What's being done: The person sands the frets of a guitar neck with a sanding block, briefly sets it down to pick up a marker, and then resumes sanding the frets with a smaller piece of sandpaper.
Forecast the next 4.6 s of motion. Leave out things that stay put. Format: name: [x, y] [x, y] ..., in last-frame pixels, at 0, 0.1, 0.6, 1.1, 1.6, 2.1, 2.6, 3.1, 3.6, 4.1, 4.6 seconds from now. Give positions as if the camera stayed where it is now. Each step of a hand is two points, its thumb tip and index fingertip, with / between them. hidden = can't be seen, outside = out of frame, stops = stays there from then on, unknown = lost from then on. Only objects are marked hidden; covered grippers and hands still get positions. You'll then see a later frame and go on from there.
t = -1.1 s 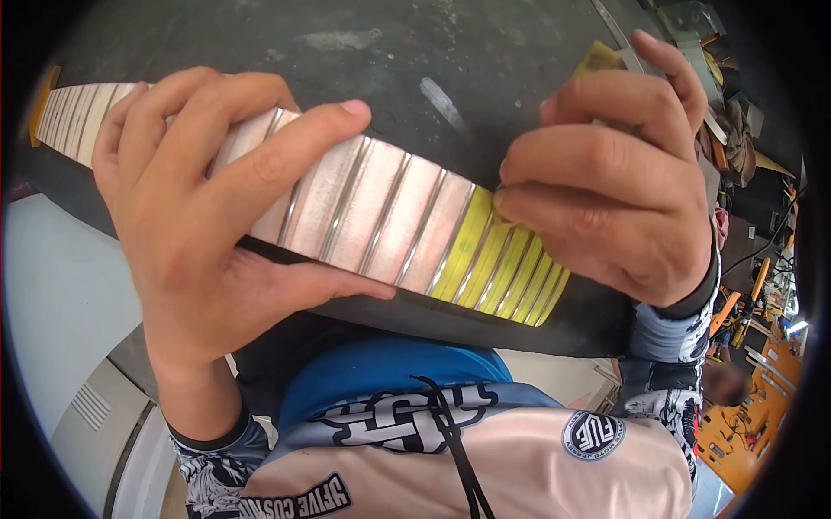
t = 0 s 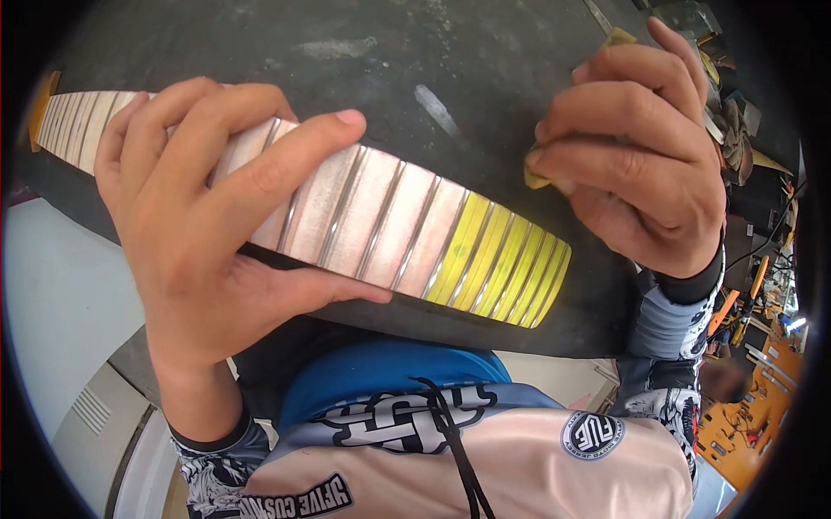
yellow-olive sanding sponge block: [571, 114] [559, 125] [569, 168] [538, 202] [516, 187] [495, 183] [540, 167] [527, 166] [519, 166] [510, 162] [523, 159]
right hand: [574, 188]/[552, 164] [573, 191]/[553, 169] [557, 194]/[556, 153] [519, 235]/[508, 200] [478, 214]/[492, 158] [460, 212]/[469, 162] [497, 202]/[511, 149] [487, 193]/[495, 147] [483, 186]/[482, 137] [482, 195]/[480, 147] [476, 194]/[460, 138]

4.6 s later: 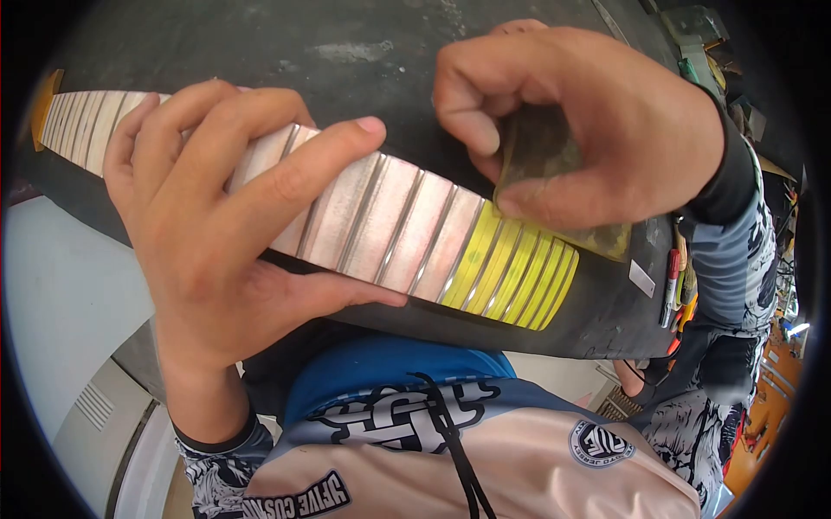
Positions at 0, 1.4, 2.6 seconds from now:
yellow-olive sanding sponge block: [551, 169] [648, 135] [615, 101]
right hand: [496, 206]/[481, 143] [622, 299]/[605, 248] [599, 255]/[567, 210]

